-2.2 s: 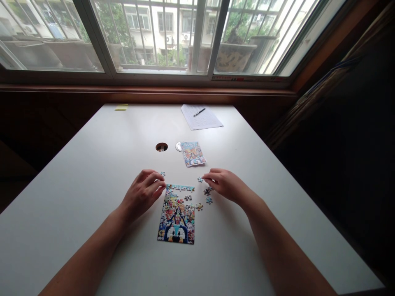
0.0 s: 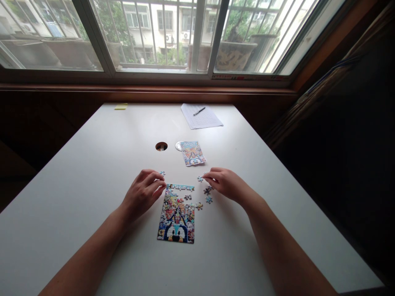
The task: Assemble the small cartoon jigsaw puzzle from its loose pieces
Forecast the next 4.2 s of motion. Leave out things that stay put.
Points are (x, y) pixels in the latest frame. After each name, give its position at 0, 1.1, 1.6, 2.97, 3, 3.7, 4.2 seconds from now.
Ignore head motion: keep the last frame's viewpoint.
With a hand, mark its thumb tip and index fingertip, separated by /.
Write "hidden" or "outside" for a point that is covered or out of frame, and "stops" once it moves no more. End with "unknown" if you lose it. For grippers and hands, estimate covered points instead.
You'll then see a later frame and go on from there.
left hand: (163, 187)/(166, 186) (164, 187)/(167, 186) (168, 189)/(170, 188) (173, 194)/(173, 192) (173, 193)/(173, 192) (174, 194)/(173, 186) (177, 196)/(174, 186)
right hand: (208, 179)/(202, 179) (207, 180)/(201, 180) (184, 194)/(182, 188) (195, 181)/(193, 183) (195, 182)/(193, 183) (184, 194)/(178, 190) (185, 198)/(183, 196)

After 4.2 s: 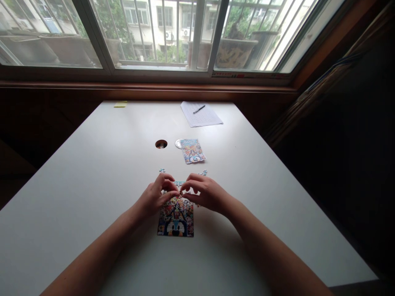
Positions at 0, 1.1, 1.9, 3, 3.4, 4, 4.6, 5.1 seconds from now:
left hand: (177, 193)/(173, 183) (180, 194)/(189, 188) (181, 196)/(189, 189) (163, 181)/(171, 177) (162, 180)/(169, 177) (165, 188)/(174, 188) (170, 203)/(182, 203) (163, 186)/(172, 186)
right hand: (185, 195)/(183, 193) (193, 190)/(194, 189) (196, 191)/(191, 189) (201, 192)/(196, 190) (197, 196)/(192, 194) (193, 196)/(190, 195) stops

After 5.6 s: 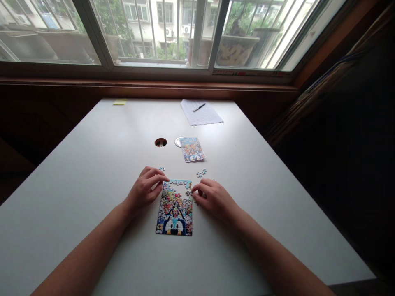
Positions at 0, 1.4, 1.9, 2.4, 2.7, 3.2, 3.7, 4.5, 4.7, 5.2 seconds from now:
yellow multicolored puzzle piece: (198, 202) (198, 202) (198, 202) (198, 202) (198, 202) (197, 198) (198, 196) (198, 197) (198, 197) (188, 196)
left hand: (162, 182)/(169, 182) (176, 208)/(186, 204) (177, 207)/(188, 200) (175, 202)/(184, 198) (173, 201)/(183, 197) (168, 192)/(177, 190) (164, 187)/(173, 185) (165, 187)/(173, 186) (165, 187)/(173, 186) (168, 193)/(177, 193)
right hand: (195, 194)/(193, 194) (196, 196)/(193, 195) (197, 200)/(190, 198) (207, 193)/(201, 193) (202, 208)/(198, 200) (202, 197)/(197, 198) (202, 200)/(197, 196) (201, 199)/(198, 197) (201, 199)/(199, 198) (194, 196)/(192, 191)

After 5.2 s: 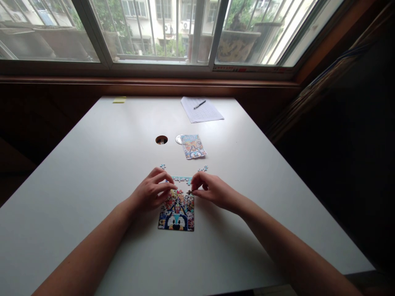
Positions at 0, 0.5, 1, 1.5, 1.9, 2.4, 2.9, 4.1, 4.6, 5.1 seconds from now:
yellow multicolored puzzle piece: (189, 192) (185, 189) (182, 188) (192, 182) (187, 188) (185, 190) stops
left hand: (169, 189)/(178, 189) (170, 197)/(182, 195) (171, 197)/(183, 196) (172, 198)/(183, 197) (172, 197)/(182, 196) (172, 197)/(183, 196) stops
right hand: (196, 193)/(194, 187) (190, 187)/(186, 185) (188, 188)/(183, 190) (196, 183)/(195, 181) (191, 188)/(188, 187) (190, 190)/(186, 190) (190, 191)/(188, 191) (189, 192)/(187, 192) (191, 188)/(189, 189) (189, 190)/(188, 192)

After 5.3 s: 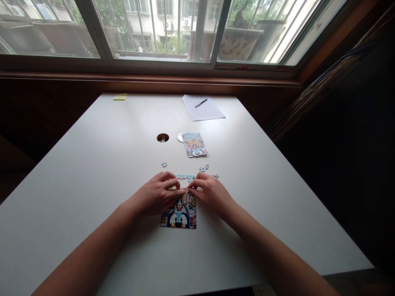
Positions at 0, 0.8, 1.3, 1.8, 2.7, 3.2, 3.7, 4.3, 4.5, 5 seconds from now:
left hand: (177, 197)/(186, 193) (177, 197)/(187, 194) (176, 197)/(188, 194) (158, 173)/(165, 175) (144, 174)/(149, 177) (142, 175)/(147, 180) (142, 174)/(146, 176) stops
right hand: (190, 189)/(189, 190) (189, 187)/(190, 190) (190, 187)/(192, 188) (214, 167)/(213, 171) (226, 161)/(227, 165) (228, 161)/(228, 166) (230, 161)/(230, 165) (229, 162)/(229, 167) (228, 163)/(229, 168) (226, 167)/(226, 171)

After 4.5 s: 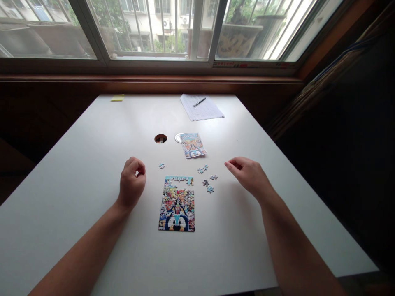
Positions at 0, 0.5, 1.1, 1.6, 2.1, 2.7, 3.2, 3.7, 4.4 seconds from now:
dark multicolored puzzle piece: (205, 183) (205, 183) (205, 183) (205, 182) (204, 183) (195, 183) (191, 185) (190, 188) (190, 190)
left hand: (140, 174)/(142, 176) (140, 175)/(142, 177) (167, 196)/(183, 194) (177, 205)/(189, 199) (177, 204)/(189, 199) (178, 204)/(190, 199) (178, 204)/(189, 199) (178, 203)/(189, 198) (168, 186)/(174, 178)
right hand: (227, 163)/(228, 169) (225, 168)/(225, 172) (209, 183)/(208, 182) (207, 184)/(205, 182) (207, 184)/(203, 182) (199, 182)/(198, 183) (196, 184)/(193, 185) (193, 190)/(189, 188) (193, 193)/(189, 191)

